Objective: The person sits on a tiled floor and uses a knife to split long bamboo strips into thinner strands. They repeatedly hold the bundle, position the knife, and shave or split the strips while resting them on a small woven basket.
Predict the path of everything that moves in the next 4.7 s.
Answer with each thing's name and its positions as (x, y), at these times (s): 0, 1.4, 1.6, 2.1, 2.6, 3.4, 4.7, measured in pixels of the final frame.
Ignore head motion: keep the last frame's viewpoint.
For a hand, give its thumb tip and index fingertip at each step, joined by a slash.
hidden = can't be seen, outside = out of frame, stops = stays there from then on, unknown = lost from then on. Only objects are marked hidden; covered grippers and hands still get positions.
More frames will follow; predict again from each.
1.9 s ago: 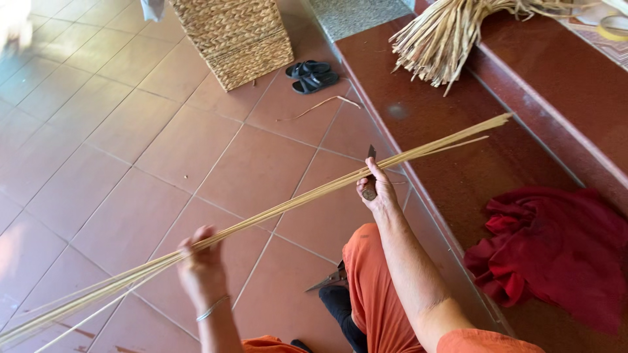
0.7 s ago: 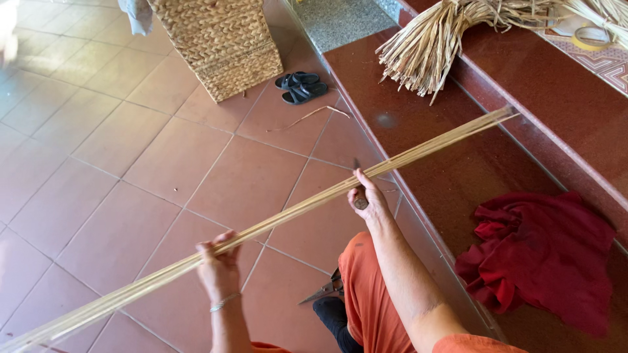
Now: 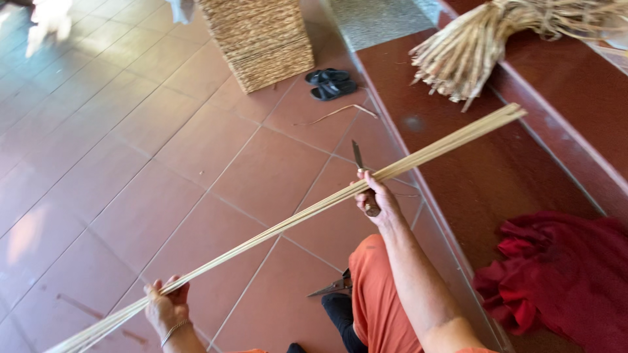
knife with wooden handle: (364, 177) (315, 202) (308, 209) (268, 210) (273, 228) (339, 251) (343, 241)
bundle of long bamboo strips: (289, 223) (233, 227) (207, 226) (204, 218) (239, 256) (262, 279) (254, 275)
small woven basket: hidden outside outside outside (164, 350) outside outside
blue cloth: hidden outside outside outside (144, 288) (149, 293) (149, 293)
left hand: (131, 270)/(152, 263) outside outside outside (126, 325)/(150, 301) (269, 289)/(265, 267) (148, 345)/(147, 351)
right hand: (366, 160)/(356, 165) (295, 174)/(284, 178) (284, 178)/(275, 180) (270, 186)/(259, 197) (263, 211)/(259, 217) (328, 213)/(315, 231) (345, 242)/(331, 232)

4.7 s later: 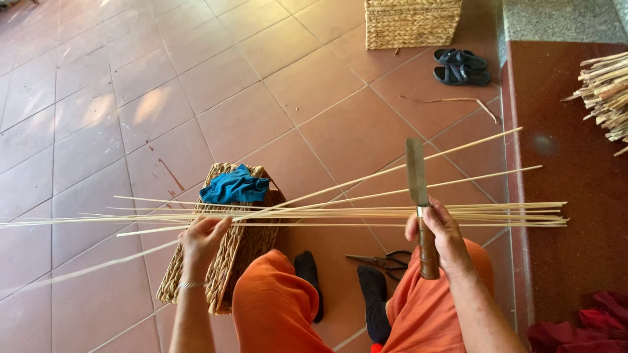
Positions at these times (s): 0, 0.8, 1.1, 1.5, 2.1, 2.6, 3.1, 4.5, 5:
knife with wooden handle: (422, 208) (324, 205) (338, 189) (344, 187) (310, 204) (307, 205) (305, 203) (303, 203) (298, 204)
single bamboo strip: (250, 215) (254, 225) (228, 224) (215, 225) (178, 245) (160, 240) (163, 226) stops
left hand: (234, 214)/(230, 218) (278, 207)/(274, 190) (288, 198)/(284, 194) (279, 201)/(278, 201) (280, 203)/(282, 196) (275, 192)/(272, 195) stops
right hand: (425, 209)/(412, 196) (326, 189)/(308, 198) (344, 177)/(331, 162) (351, 170)/(334, 155) (312, 188)/(294, 187) (307, 189)/(286, 181) (306, 184)/(282, 182) (305, 185)/(280, 187) (300, 184)/(278, 189)

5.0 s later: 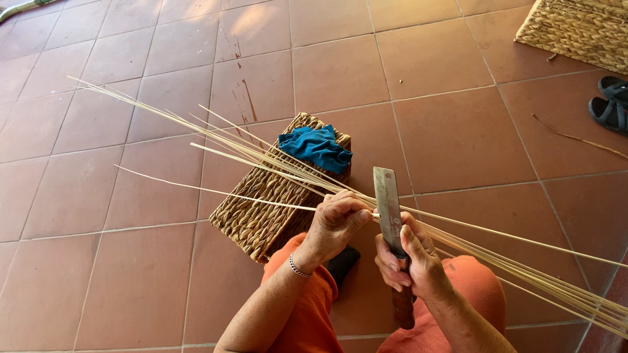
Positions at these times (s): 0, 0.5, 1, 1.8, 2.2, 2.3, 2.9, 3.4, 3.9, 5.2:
knife with wooden handle: (395, 247) (404, 247) (395, 246) (391, 244) (421, 236) (419, 237) (430, 238) (415, 238) (407, 244) (409, 230)
single bamboo strip: (247, 198) (252, 196) (250, 220) (271, 219) (298, 213) (300, 217) (355, 209) (372, 208) (384, 210) (381, 201)
left hand: (373, 215)/(370, 215) (368, 216)/(366, 214) (372, 221)/(369, 220) (367, 218)/(364, 216) (353, 213)/(353, 210) (357, 215)/(357, 213) (351, 211)/(349, 209) (358, 209)/(357, 205) (358, 212)/(354, 214) (316, 163)/(322, 166)
right hand: (409, 226)/(378, 215) (418, 222)/(375, 209) (414, 221)/(372, 215) (407, 223)/(367, 215) (440, 213)/(394, 200) (434, 216)/(388, 200) (448, 215)/(398, 202) (433, 214)/(390, 207) (422, 215)/(379, 212) (413, 197)/(382, 199)

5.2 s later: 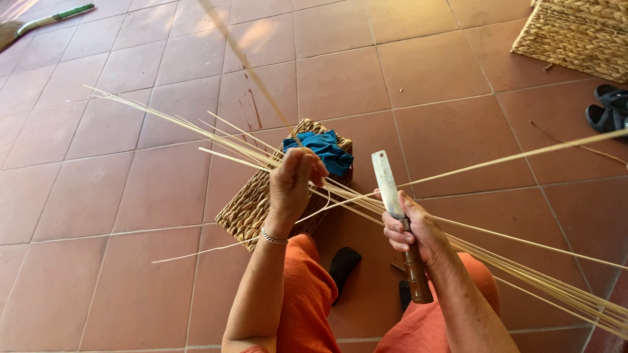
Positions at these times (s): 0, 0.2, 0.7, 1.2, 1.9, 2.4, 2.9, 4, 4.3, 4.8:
knife with wooden handle: (401, 224) (404, 219) (373, 243) (413, 216) (389, 226) (411, 218) (411, 219) (410, 222) (413, 217) (400, 220)
single bamboo strip: (373, 194) (370, 191) (389, 191) (387, 188) (392, 189) (397, 183) (399, 183) (415, 183) (413, 181) (406, 173)
left hand: (311, 157)/(317, 160) (279, 152)/(287, 153) (399, 159)/(396, 147) (352, 192)/(353, 193) (369, 195)/(360, 197) (351, 195)/(349, 197) (352, 196)/(349, 202) (375, 161)/(375, 164) (319, 146)/(324, 151) (350, 146)/(349, 145)
right hand: (404, 191)/(376, 195) (408, 187)/(380, 190) (366, 203)/(359, 221) (423, 184)/(387, 181) (397, 195)/(371, 204) (423, 185)/(384, 184) (423, 186)/(384, 186) (417, 189)/(388, 190) (422, 184)/(394, 185) (409, 189)/(381, 188)

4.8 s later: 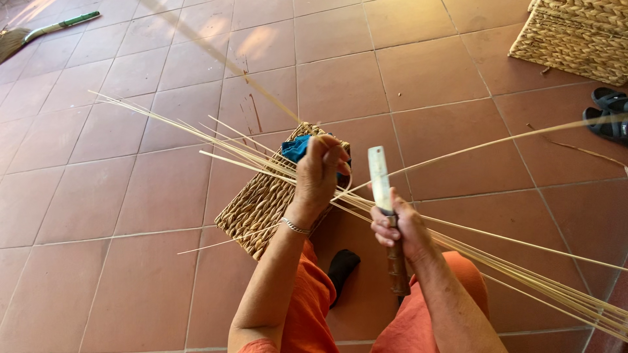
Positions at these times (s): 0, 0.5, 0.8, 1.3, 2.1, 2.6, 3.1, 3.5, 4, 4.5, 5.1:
knife with wooden handle: (389, 219) (386, 222) (391, 221) (383, 226) (401, 211) (506, 201) (600, 250) outside (455, 193) (387, 208) (376, 217)
single bamboo strip: (392, 174) (397, 178) (397, 179) (397, 180) (382, 164) (372, 142) (297, 133) (246, 132) (359, 145) (401, 165) (396, 177)
left hand: (338, 147)/(337, 147) (356, 175)/(351, 159) (352, 193)/(351, 193) (362, 191)/(357, 198) (337, 184)/(335, 189) (318, 178)/(319, 182) (261, 168)/(262, 166) (224, 163)/(227, 168) (316, 177)/(317, 176) (346, 186)/(345, 187) (354, 191)/(351, 197)
right hand: (396, 189)/(371, 188) (389, 191)/(367, 196) (399, 189)/(365, 187) (386, 194)/(363, 201) (412, 185)/(386, 177) (538, 190)/(523, 177) outside/(627, 220) outside (480, 167)/(445, 160) (395, 174)/(363, 175) (376, 186)/(351, 191)

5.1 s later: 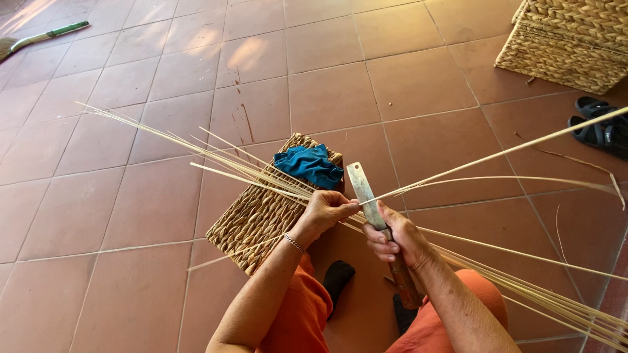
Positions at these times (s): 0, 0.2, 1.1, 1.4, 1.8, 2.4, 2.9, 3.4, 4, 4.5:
knife with wooden handle: (383, 232) (381, 232) (384, 225) (386, 226) (385, 226) (376, 228) (369, 229) (365, 230) (376, 216) (360, 227)
single bamboo strip: (402, 189) (399, 185) (409, 179) (409, 175) (409, 173) (410, 166) (407, 165) (405, 167) (410, 155) (408, 157)
left hand: (358, 204)/(354, 210) (354, 202)/(348, 211) (344, 201)/(337, 209) (341, 201)/(334, 211) (343, 202)/(337, 213) (339, 197)/(337, 207) (342, 197)/(337, 206) (339, 196)/(333, 206) (327, 196)/(321, 207) (332, 195)/(327, 206)
right hand: (382, 200)/(356, 205) (383, 199)/(357, 204) (385, 194)/(359, 198) (386, 191)/(354, 196) (385, 192)/(352, 196) (377, 195)/(352, 200) (368, 197)/(347, 208) (363, 196)/(348, 209) (373, 182)/(343, 187) (359, 193)/(339, 204)

